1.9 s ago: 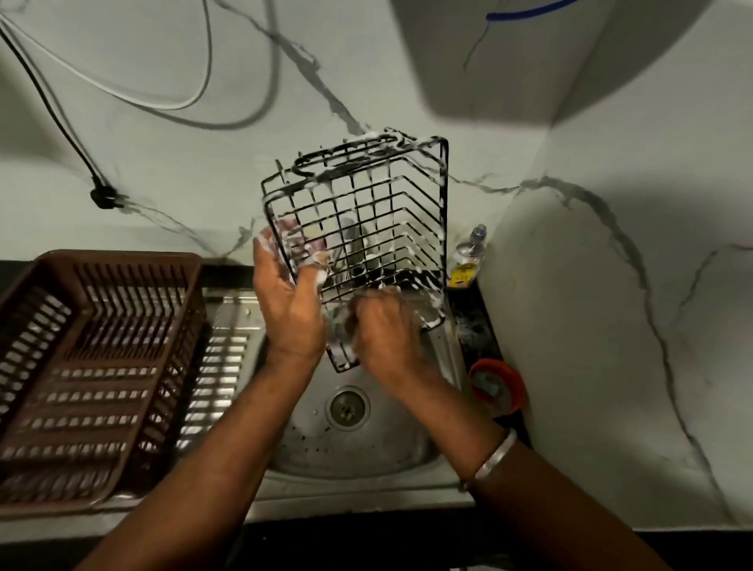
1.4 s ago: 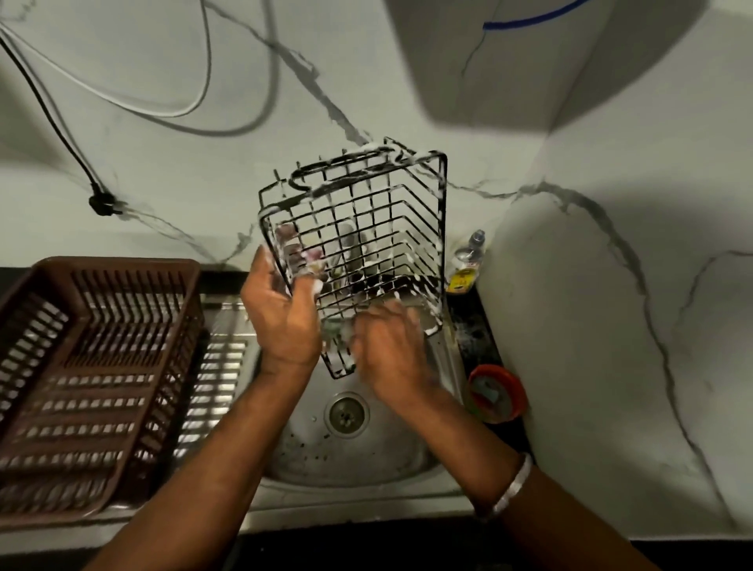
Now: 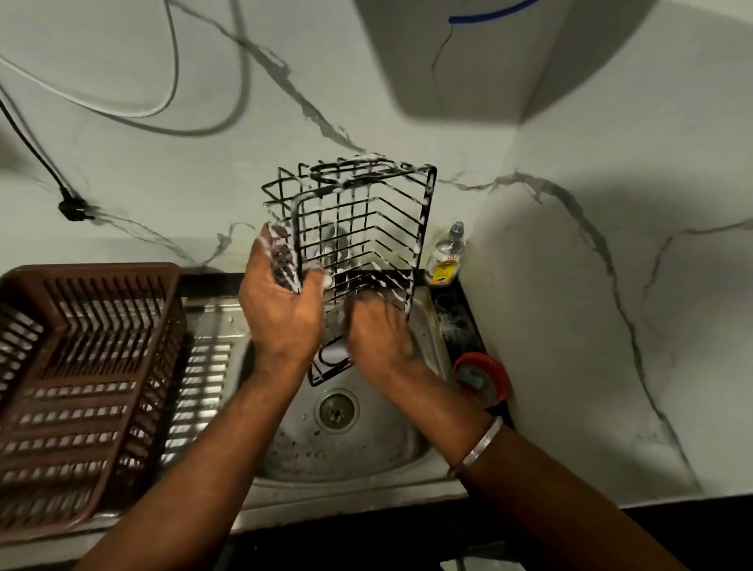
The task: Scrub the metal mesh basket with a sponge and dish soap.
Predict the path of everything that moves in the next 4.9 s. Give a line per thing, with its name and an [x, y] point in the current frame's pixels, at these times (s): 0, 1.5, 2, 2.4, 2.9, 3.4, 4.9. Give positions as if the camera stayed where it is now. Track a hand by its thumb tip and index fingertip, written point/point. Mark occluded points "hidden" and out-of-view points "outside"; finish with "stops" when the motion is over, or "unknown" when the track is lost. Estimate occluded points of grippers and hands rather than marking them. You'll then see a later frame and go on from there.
black wire mesh basket: [351, 250] [340, 245] [357, 255] [380, 263] [399, 270] [391, 311] [369, 272]
small green sponge: hidden [357, 331] hidden hidden hidden hidden [330, 330]
left hand: [314, 254]/[294, 228] [308, 242]/[274, 216] [325, 256]/[302, 237] [373, 250]/[322, 222] [406, 284]/[358, 219] [311, 300]/[320, 256] [283, 275]/[282, 246]
right hand: [357, 322]/[352, 311] [363, 331]/[362, 326] [368, 332]/[361, 325] [359, 350]/[359, 341] [338, 352]/[335, 328] [291, 324]/[281, 326] [341, 334]/[336, 325]

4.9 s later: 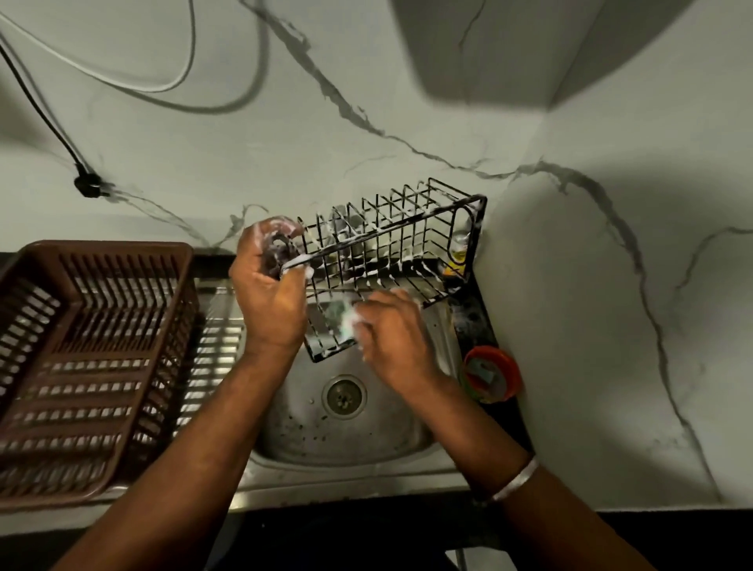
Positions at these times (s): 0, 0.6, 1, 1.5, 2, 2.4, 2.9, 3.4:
black wire mesh basket: [386, 261] [406, 268] [387, 273] [387, 265] [401, 274] [395, 274] [392, 274] [389, 278]
small green sponge: [342, 318] [340, 311] [374, 297] [365, 313] [394, 295] [389, 299] [415, 299] [422, 288]
left hand: [298, 260]/[298, 231] [321, 265]/[318, 231] [307, 268]/[305, 233] [305, 263]/[302, 228] [320, 268]/[321, 233] [313, 268]/[313, 232] [313, 269]/[313, 228] [317, 264]/[316, 226]
right hand: [354, 323]/[349, 313] [338, 326]/[336, 319] [383, 294]/[380, 292] [376, 320]/[373, 315] [402, 294]/[402, 292] [407, 298]/[398, 297] [422, 300]/[418, 305] [424, 300]/[422, 292]

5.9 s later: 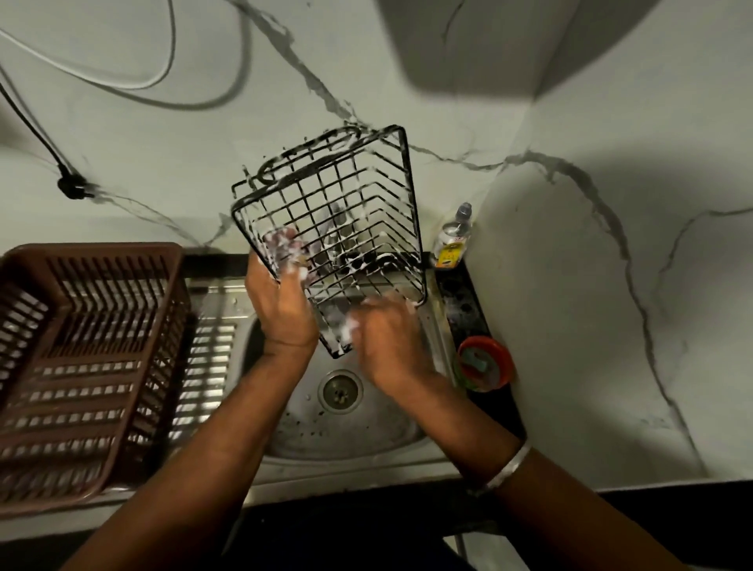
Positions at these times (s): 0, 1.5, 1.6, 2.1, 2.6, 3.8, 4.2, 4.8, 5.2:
black wire mesh basket: [335, 226] [364, 245] [360, 246] [357, 246] [367, 253] [363, 263] [361, 242] [371, 256] [381, 250]
small green sponge: [349, 327] hidden hidden [370, 325] [338, 357] hidden [344, 327] [348, 325] [357, 292]
left hand: [289, 262]/[297, 244] [325, 239]/[313, 239] [324, 240]/[311, 236] [321, 240]/[308, 240] [339, 228]/[309, 226] [328, 265]/[331, 232] [318, 254]/[321, 218] [333, 260]/[340, 226] [344, 262]/[354, 223]
right hand: [357, 331]/[347, 324] [360, 328]/[357, 317] [370, 322]/[365, 314] [381, 337]/[374, 328] [343, 340]/[337, 333] [319, 346]/[315, 343] [338, 320]/[336, 329] [357, 320]/[352, 323] [360, 295]/[361, 292]

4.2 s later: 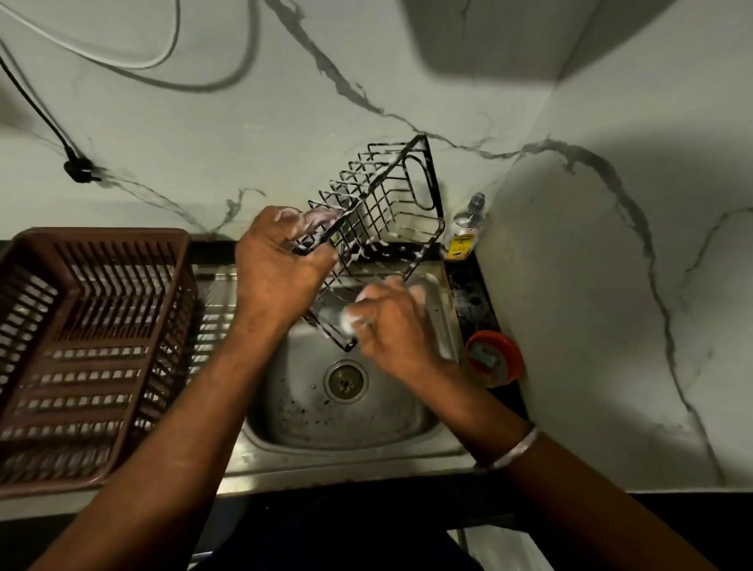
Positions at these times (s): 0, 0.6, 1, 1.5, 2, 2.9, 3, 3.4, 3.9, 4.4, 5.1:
black wire mesh basket: [371, 233] [380, 248] [391, 242] [379, 247] [379, 266] [342, 232] [350, 237] [340, 239] [353, 250] [354, 252] [364, 244]
small green sponge: [351, 319] [355, 318] [365, 283] [370, 297] [355, 307] [347, 275] [353, 276] [329, 301] [359, 299] [372, 316] [361, 317]
left hand: [325, 244]/[329, 207] [341, 251]/[349, 216] [352, 253]/[363, 213] [336, 246]/[345, 211] [371, 243]/[360, 183] [295, 270]/[310, 244] [302, 274]/[321, 249] [292, 275]/[316, 264] [309, 287]/[334, 271] [312, 284]/[324, 268] [329, 269]/[335, 255]
right hand: [345, 312]/[343, 321] [364, 312]/[359, 315] [368, 287]/[369, 284] [386, 294]/[382, 293] [363, 309]/[362, 299] [356, 283]/[356, 276] [362, 286]/[362, 279] [349, 313]/[342, 304] [370, 306]/[368, 302] [386, 320]/[380, 316] [368, 354]/[360, 331]

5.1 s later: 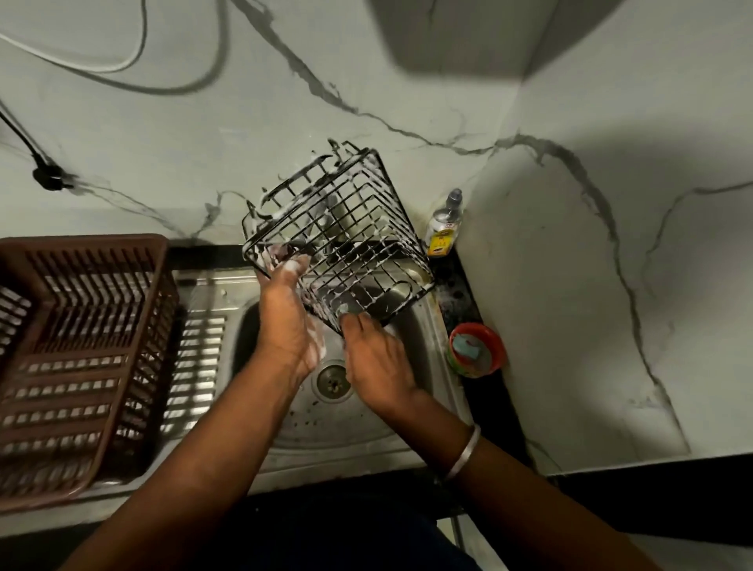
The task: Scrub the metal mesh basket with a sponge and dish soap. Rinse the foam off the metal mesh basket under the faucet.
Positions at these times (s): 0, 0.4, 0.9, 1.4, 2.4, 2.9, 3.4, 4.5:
black wire mesh basket: [341, 239] [331, 253] [322, 234] [337, 241] [358, 249] [396, 265] [403, 298] [304, 344]
small green sponge: [344, 313] [315, 353] [315, 342] [371, 308] [383, 338] [461, 329] [468, 344] [465, 341]
left hand: [308, 265]/[313, 251] [287, 261]/[257, 231] [286, 243]/[251, 223] [302, 249]/[271, 232] [322, 255]/[300, 232] [367, 270]/[347, 249] [374, 294]/[357, 272] [277, 334]/[263, 330]
right hand: [352, 349]/[344, 327] [328, 353]/[310, 348] [330, 337]/[316, 338] [382, 316]/[378, 317] [395, 339]/[376, 329] [461, 339]/[462, 317] [471, 350]/[474, 334] [337, 255]/[332, 241]

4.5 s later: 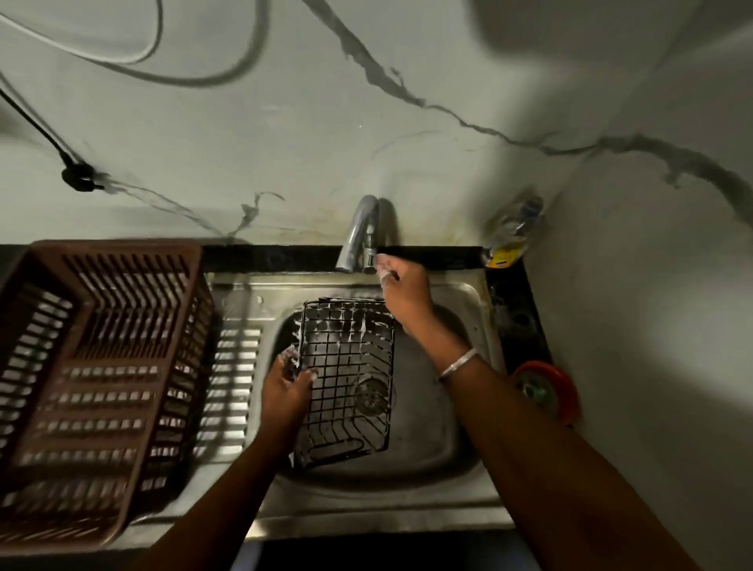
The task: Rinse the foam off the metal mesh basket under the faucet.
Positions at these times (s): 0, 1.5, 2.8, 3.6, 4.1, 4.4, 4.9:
black wire mesh basket: [344, 377] [351, 362] [345, 338] [341, 336] [347, 334] [354, 338] [357, 353]
left hand: [314, 369]/[300, 354] [329, 342]/[317, 323] [319, 302]/[323, 265] [308, 298]/[322, 269] [301, 298]/[319, 268] [320, 306]/[322, 271] [331, 304]/[335, 287]
right hand: [385, 274]/[379, 255] [337, 274]/[341, 298] [346, 301]/[340, 273] [353, 297]/[344, 275] [373, 283]/[355, 259] [373, 302]/[358, 274] [353, 299]/[341, 275]

